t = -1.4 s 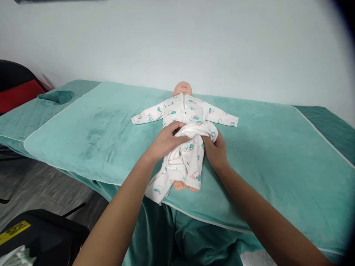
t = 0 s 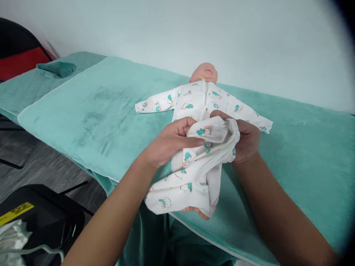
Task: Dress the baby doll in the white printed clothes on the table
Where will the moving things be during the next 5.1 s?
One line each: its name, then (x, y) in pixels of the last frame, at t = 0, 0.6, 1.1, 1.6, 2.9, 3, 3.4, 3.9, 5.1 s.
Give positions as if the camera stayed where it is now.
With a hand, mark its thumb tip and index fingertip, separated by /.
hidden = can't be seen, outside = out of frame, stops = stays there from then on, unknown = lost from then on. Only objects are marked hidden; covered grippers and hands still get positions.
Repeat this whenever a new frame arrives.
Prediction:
white printed baby pants: (194, 168) (202, 163) (199, 179) (209, 169) (195, 175) (194, 172) (195, 178) (195, 169) (197, 169)
left hand: (207, 141)/(198, 134) (192, 168)/(185, 165) (192, 192)/(185, 198) (209, 192)/(218, 188) (193, 117)/(181, 122) (194, 116)/(183, 123) (186, 112)/(176, 121) (192, 146)/(192, 149) (200, 156)/(201, 141)
right hand: (226, 126)/(221, 125) (215, 120)/(207, 120) (206, 135)/(197, 129) (207, 139)/(194, 125) (189, 161)/(182, 149) (190, 159)/(185, 150) (187, 176)/(186, 157) (201, 145)/(191, 129) (205, 138)/(190, 133)

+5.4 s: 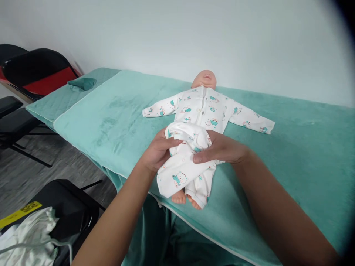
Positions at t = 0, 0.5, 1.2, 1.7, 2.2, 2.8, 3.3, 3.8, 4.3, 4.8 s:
white printed baby pants: (186, 162) (194, 167) (195, 202) (190, 200) (188, 195) (179, 171) (182, 162) (183, 160) (190, 168) (190, 168)
white printed baby shirt: (202, 109) (202, 109) (202, 109) (202, 109) (202, 109) (202, 109) (202, 109) (202, 109) (202, 111) (210, 107)
baby doll: (200, 120) (200, 120) (200, 120) (196, 130) (194, 130) (197, 127) (198, 124) (198, 121) stops
left hand: (187, 140)/(190, 130) (191, 161)/(192, 151) (178, 207)/(177, 191) (170, 198)/(168, 192) (164, 187)/(164, 182) (162, 150)/(162, 146) (167, 137)/(167, 132) (158, 133)/(164, 136) (182, 137)/(179, 123) (170, 114)/(171, 118)
right hand: (193, 159)/(180, 144) (190, 148)/(180, 143) (184, 177)/(192, 173) (186, 175)/(195, 171) (179, 175)/(187, 172) (181, 162)/(184, 163) (185, 152)/(179, 152) (187, 144)/(185, 141) (199, 133)/(209, 128) (227, 113)/(229, 127)

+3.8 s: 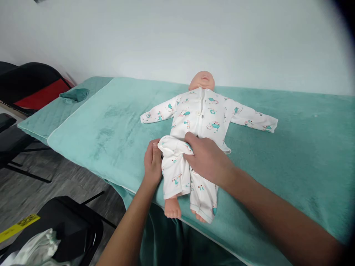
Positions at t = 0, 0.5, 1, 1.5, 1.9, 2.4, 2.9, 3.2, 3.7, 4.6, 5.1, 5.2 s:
white printed baby pants: (186, 170) (195, 178) (195, 178) (195, 178) (195, 181) (196, 171) (196, 172) (195, 172) (198, 175) (201, 172) (195, 169) (194, 167)
white printed baby shirt: (201, 115) (201, 115) (209, 110) (220, 116) (225, 114) stops
left hand: (157, 143)/(164, 144) (183, 145)/(179, 129) (169, 122)/(170, 126) (170, 146)/(168, 141) (170, 155)/(171, 151) (170, 153)/(174, 149) (169, 157)/(170, 153) (168, 153)/(170, 150) (178, 155)/(179, 157) (191, 146)/(180, 148) (174, 140)/(170, 140) (176, 132)/(171, 132)
right hand: (189, 152)/(186, 148) (201, 139)/(211, 133) (228, 116)/(232, 130) (237, 142)/(240, 147) (219, 170)/(223, 167) (223, 134)/(227, 139) (219, 139)/(226, 149) (219, 139)/(224, 149) (224, 143)/(225, 152) (226, 139)/(228, 150) (220, 141)/(221, 147) (218, 145)/(219, 146)

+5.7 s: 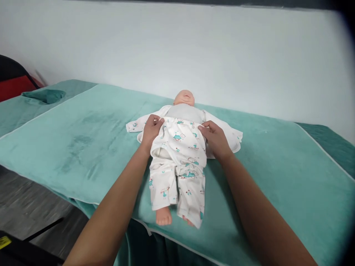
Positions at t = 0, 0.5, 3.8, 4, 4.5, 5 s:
left hand: (164, 121)/(160, 123) (168, 130)/(170, 130) (164, 134)/(164, 127) (165, 133)/(163, 126) (158, 124)/(157, 123) (165, 113)/(163, 114)
right hand: (198, 129)/(201, 134) (204, 149)/(202, 147) (199, 136)/(200, 133) (205, 132)/(205, 131) (195, 132)/(201, 135) (198, 118)/(200, 120)

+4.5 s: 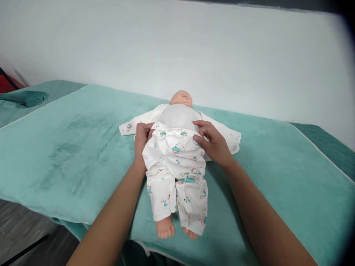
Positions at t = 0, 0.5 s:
left hand: (155, 129)/(153, 127) (162, 116)/(160, 117)
right hand: (196, 137)/(202, 140) (197, 121)/(199, 123)

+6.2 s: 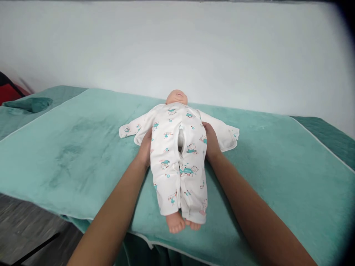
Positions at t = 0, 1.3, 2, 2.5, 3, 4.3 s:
white printed baby pants: (179, 161) (176, 181) (182, 169) (181, 164) (184, 169) (181, 194)
white printed baby shirt: (206, 121) (206, 121) (206, 121) (206, 121) (206, 121) (184, 130)
baby doll: (178, 127) (179, 138) (179, 138) (180, 135) (184, 139) (175, 140)
right hand: (196, 129)/(197, 124) (181, 255)/(173, 257) (215, 187)/(211, 184) (191, 161)/(186, 148) (193, 169)/(188, 154) (190, 160)/(180, 152)

